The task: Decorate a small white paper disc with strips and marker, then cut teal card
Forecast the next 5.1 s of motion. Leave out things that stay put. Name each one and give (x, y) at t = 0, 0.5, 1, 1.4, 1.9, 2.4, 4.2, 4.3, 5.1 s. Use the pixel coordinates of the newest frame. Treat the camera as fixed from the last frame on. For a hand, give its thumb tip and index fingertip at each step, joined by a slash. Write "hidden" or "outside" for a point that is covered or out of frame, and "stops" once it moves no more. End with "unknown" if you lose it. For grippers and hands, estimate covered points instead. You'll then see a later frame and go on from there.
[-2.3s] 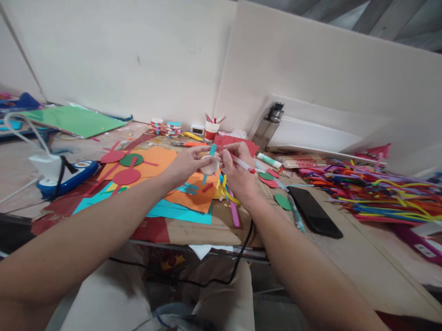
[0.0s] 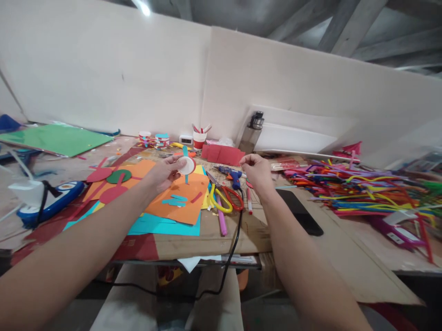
white paper disc with teal strips: (186, 165) (193, 166) (187, 163) (182, 160) stops
blue hot glue gun: (233, 176) (230, 173) (232, 164) (235, 153) (222, 155) (221, 157) hidden (221, 181) (221, 181)
left hand: (187, 161)/(185, 158) (193, 164)/(190, 160) (187, 160)/(183, 158) (186, 162)/(184, 156) (176, 160)/(180, 155) (177, 161)/(182, 157) (184, 158)/(181, 153) stops
right hand: (243, 164)/(240, 163) (230, 179)/(231, 176) unknown

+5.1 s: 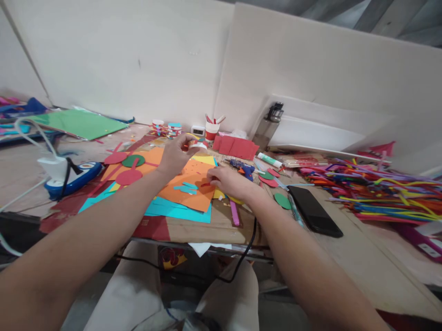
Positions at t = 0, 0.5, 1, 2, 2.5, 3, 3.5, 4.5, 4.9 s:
white paper disc with teal strips: (198, 146) (198, 147) (199, 148) (211, 162) (211, 162) (206, 155) (207, 160) stops
small red paper strip: (205, 185) (205, 185) (205, 185) (226, 155) (223, 158) (216, 151) (215, 156) (218, 164) (218, 163)
left hand: (200, 148)/(195, 143) (201, 149)/(196, 145) (201, 150)/(197, 146) (209, 163)/(211, 159) (211, 162)/(211, 159) (209, 157)/(204, 150) (211, 161)/(207, 155) (212, 167)/(210, 161) (211, 165)/(209, 159)
right hand: (212, 182)/(210, 184) (214, 180)/(210, 180) (212, 179)/(207, 183) (228, 156)/(227, 157) (225, 159)/(224, 158) (226, 163)/(229, 162) (229, 155)/(227, 158) (221, 160)/(220, 159) (220, 161)/(218, 161)

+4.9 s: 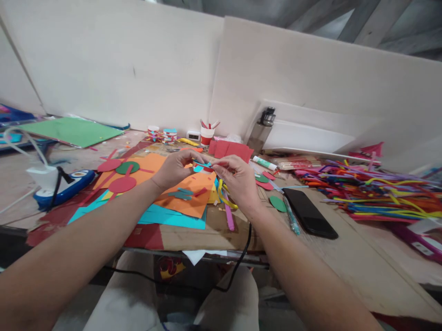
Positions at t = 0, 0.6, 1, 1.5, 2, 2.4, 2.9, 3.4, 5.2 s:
small red paper strip: (209, 169) (208, 169) (215, 163) (218, 162) (218, 162) (216, 162) (216, 161) (215, 160) hidden
left hand: (204, 170)/(202, 164) (204, 171)/(203, 164) (206, 170)/(201, 164) (207, 172)/(207, 165) (208, 171)/(207, 165) (207, 171)/(207, 164) (207, 170)/(207, 163) (205, 167)/(202, 162) (192, 163)/(201, 159)
right hand: (213, 166)/(211, 166) (211, 168)/(208, 168) (211, 167)/(215, 152) (213, 167)/(218, 154) (213, 167)/(219, 157) (212, 167)/(219, 159) (211, 168)/(213, 161) (213, 165)/(214, 161) (236, 168)/(237, 167)

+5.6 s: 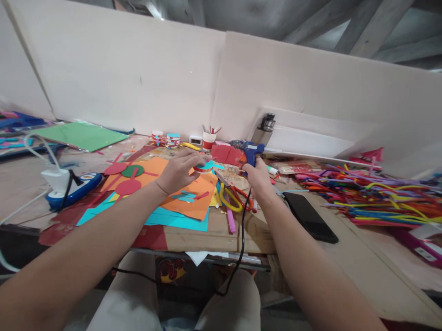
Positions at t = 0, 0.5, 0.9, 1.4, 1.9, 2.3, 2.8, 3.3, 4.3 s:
white paper disc with teal strips: (207, 166) (206, 166) (197, 153) (195, 152) (195, 152) (195, 153) (197, 156) (191, 153) (193, 156)
blue hot glue gun: (250, 150) (246, 148) (239, 152) (230, 156) (229, 158) (230, 158) (229, 164) (243, 170) (243, 180)
left hand: (198, 170)/(205, 168) (197, 167)/(204, 163) (186, 156)/(193, 155) (186, 155)/(192, 154) (185, 156)/(193, 155) (184, 157)/(193, 157) (187, 156)/(194, 156) (193, 153)/(187, 149) (193, 157)/(191, 153)

